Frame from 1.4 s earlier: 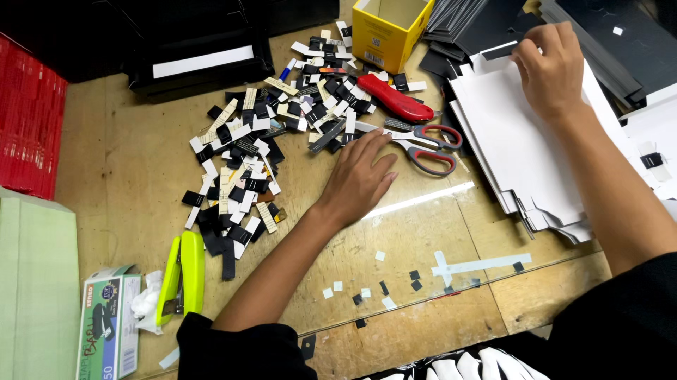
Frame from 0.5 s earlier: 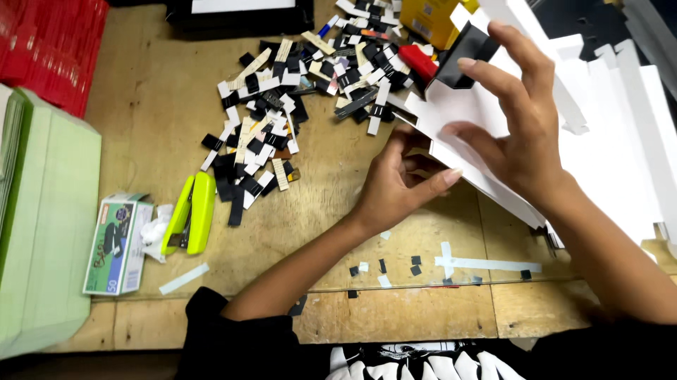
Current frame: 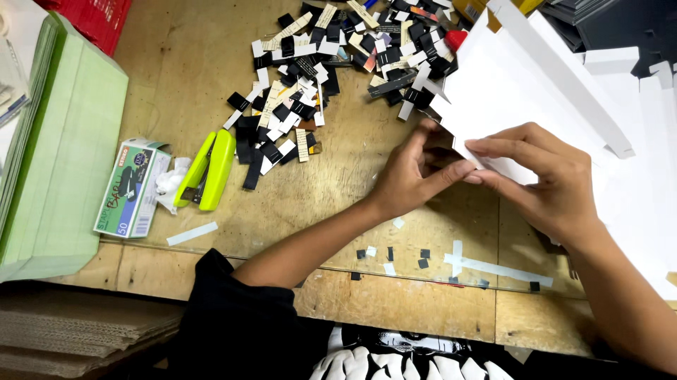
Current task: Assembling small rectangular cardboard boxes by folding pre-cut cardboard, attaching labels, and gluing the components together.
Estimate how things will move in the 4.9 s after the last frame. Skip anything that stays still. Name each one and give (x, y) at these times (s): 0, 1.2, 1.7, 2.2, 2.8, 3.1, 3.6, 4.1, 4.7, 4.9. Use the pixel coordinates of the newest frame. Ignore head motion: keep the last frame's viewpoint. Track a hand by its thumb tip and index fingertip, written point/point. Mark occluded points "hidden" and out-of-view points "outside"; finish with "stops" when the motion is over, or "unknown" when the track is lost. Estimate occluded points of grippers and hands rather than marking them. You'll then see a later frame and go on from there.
white die-cut cardboard box blank: (529, 100) (491, 105) (452, 90) (451, 146) (402, 218) (401, 223) stops
white die-cut cardboard box blank: hidden hidden hidden (555, 56) (510, 84) (480, 103) stops
left hand: (465, 165)/(458, 134) (388, 113)/(383, 95) (345, 85)/(335, 68) (345, 146)/(342, 139) (278, 203)/(267, 182) (268, 134)/(260, 115) (279, 102)/(275, 104) (289, 119)/(274, 111) (288, 141)/(281, 125) (280, 129)/(275, 122)

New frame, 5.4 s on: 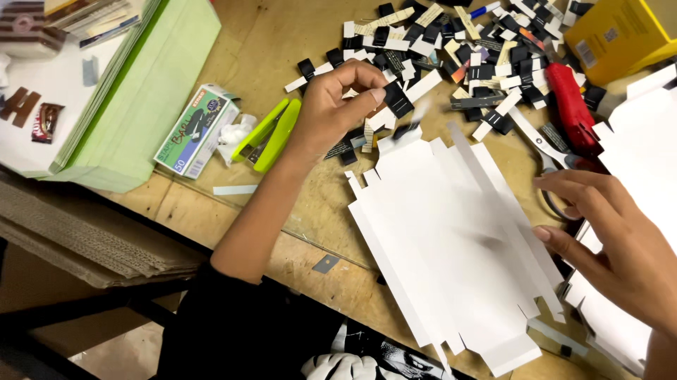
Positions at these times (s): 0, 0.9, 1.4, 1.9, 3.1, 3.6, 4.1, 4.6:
scissors with grey and red handles: (548, 153) (548, 153) (548, 153) (548, 153) (548, 153) (548, 153) (550, 155) (581, 148)
card strip with black ribbon loop: (402, 97) (495, 215) (505, 208) (494, 206) (492, 209) (482, 208) (466, 177) (462, 169)
card strip with black ribbon loop: (407, 129) (428, 162) stops
left hand: (380, 93)/(382, 90) (484, 227)/(482, 212) (476, 217)/(475, 215) (477, 214)/(473, 213) (470, 214)/(492, 182) (476, 213)/(477, 208) (456, 177)/(457, 175) (451, 169)/(445, 173)
right hand: (544, 231)/(542, 185) (495, 230)/(526, 201) (518, 229)/(528, 243) (554, 235)/(530, 217) (500, 218)/(524, 206) (502, 228)/(524, 204) (563, 204)/(572, 150) (601, 193)/(579, 139)

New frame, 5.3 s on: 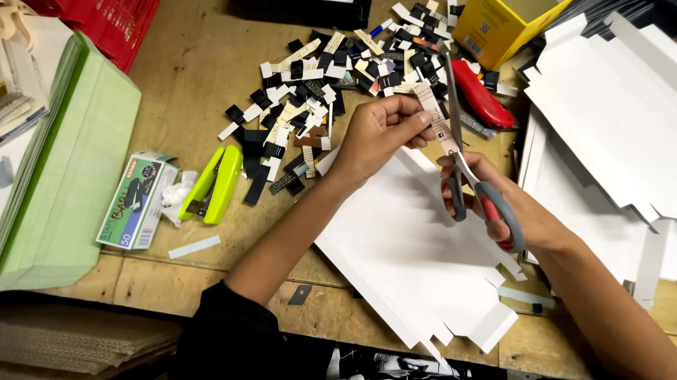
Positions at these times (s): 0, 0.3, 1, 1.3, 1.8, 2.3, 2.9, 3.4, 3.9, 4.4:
scissors with grey and red handles: (463, 167) (459, 167) (461, 172) (469, 166) (462, 173) (475, 172) (484, 166) (498, 157) (479, 152) (498, 154)
card strip with black ribbon loop: (436, 118) (439, 130) (444, 132) (446, 129) (422, 99) (434, 125) (436, 112) (435, 113) (441, 120) (467, 141)
left hand: (431, 116)/(431, 118) (434, 127)/(432, 132) (437, 130)/(434, 140) (439, 128)/(436, 135) (418, 105)/(414, 103) (437, 128)/(427, 132) (432, 121)/(431, 115) (435, 123)/(433, 117) (437, 127)/(436, 113) (443, 139)/(468, 127)
right hand: (496, 229)/(443, 173) (480, 226)/(444, 176) (474, 229)/(447, 182) (474, 195)/(461, 181) (486, 214)/(434, 185) (461, 193)/(451, 186) (488, 206)/(459, 184) (477, 188)/(486, 171) (498, 182)/(485, 147) (504, 153)/(508, 132)

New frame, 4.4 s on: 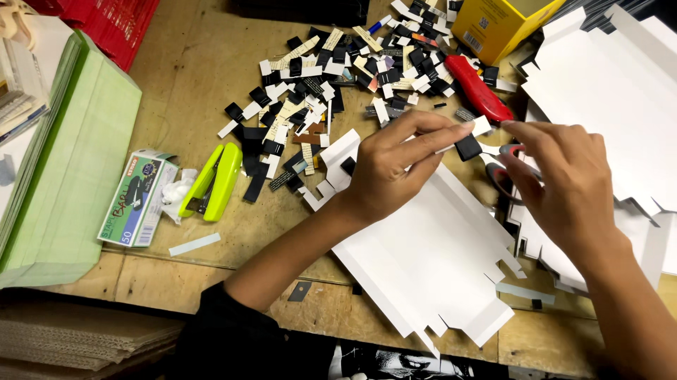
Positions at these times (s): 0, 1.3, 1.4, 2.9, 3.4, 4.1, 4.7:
card strip with black ribbon loop: (465, 137) (492, 172) (492, 171) (490, 171) (498, 174) (483, 165) (429, 229)
left hand: (441, 136)/(466, 123) (480, 176)/(480, 167) (480, 176)/(483, 161) (477, 175)/(479, 148) (483, 179)/(491, 163) (474, 170)/(473, 162) (345, 161)/(339, 150)
right hand: (504, 150)/(508, 129) (500, 180)/(500, 179) (503, 178)/(501, 179) (485, 202)/(517, 152) (497, 180)/(507, 178) (528, 176)/(525, 173) (433, 230)/(436, 227)

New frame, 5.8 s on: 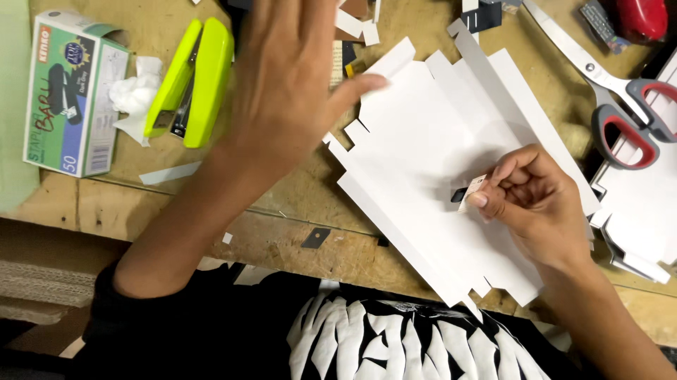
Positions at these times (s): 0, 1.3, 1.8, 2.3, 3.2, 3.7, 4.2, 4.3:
white die-cut cardboard box blank: (455, 174) (454, 197) (444, 195) (442, 194) (442, 184) (444, 184) (451, 187) (450, 187)
card strip with black ribbon loop: (470, 193) (349, 160) (349, 160) (349, 163) (342, 154) stops
right hand: (477, 199)/(498, 182) (356, 156)/(358, 147) (365, 172)/(344, 163) (366, 182)/(343, 164) (380, 164)/(343, 152) (387, 170)/(344, 152) (380, 167)/(341, 151) (379, 168)/(342, 152)

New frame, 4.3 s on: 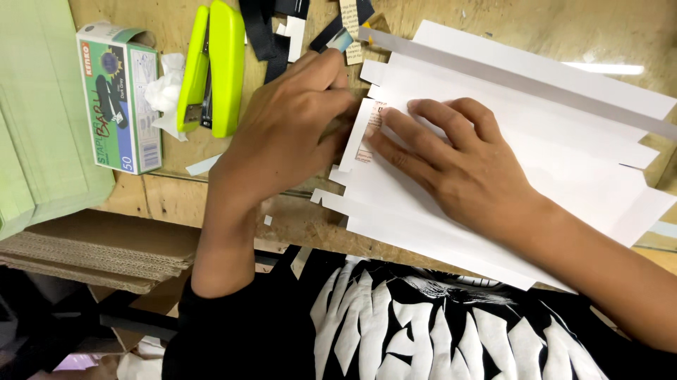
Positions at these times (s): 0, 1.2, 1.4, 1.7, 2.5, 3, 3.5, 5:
white die-cut cardboard box blank: (502, 158) (494, 160) (486, 157) (470, 153) (470, 153) (470, 153) (465, 158) (458, 171)
card strip with black ribbon loop: (370, 133) (356, 127) (349, 124) (344, 120) (338, 120) (344, 123) (344, 125) (340, 116)
left hand: (346, 118)/(326, 126) (317, 133)/(323, 110) (309, 134)/(310, 109) (342, 163)/(338, 141) (338, 180)/(338, 155) (341, 140)/(316, 118) (343, 158)/(304, 120) (304, 157)/(308, 142)
right hand: (414, 144)/(371, 131) (410, 145)/(361, 126) (406, 146)/(356, 129) (378, 197)/(350, 132) (372, 196)/(349, 124) (372, 196)/(352, 123) (367, 174)/(348, 127) (370, 177)/(347, 126)

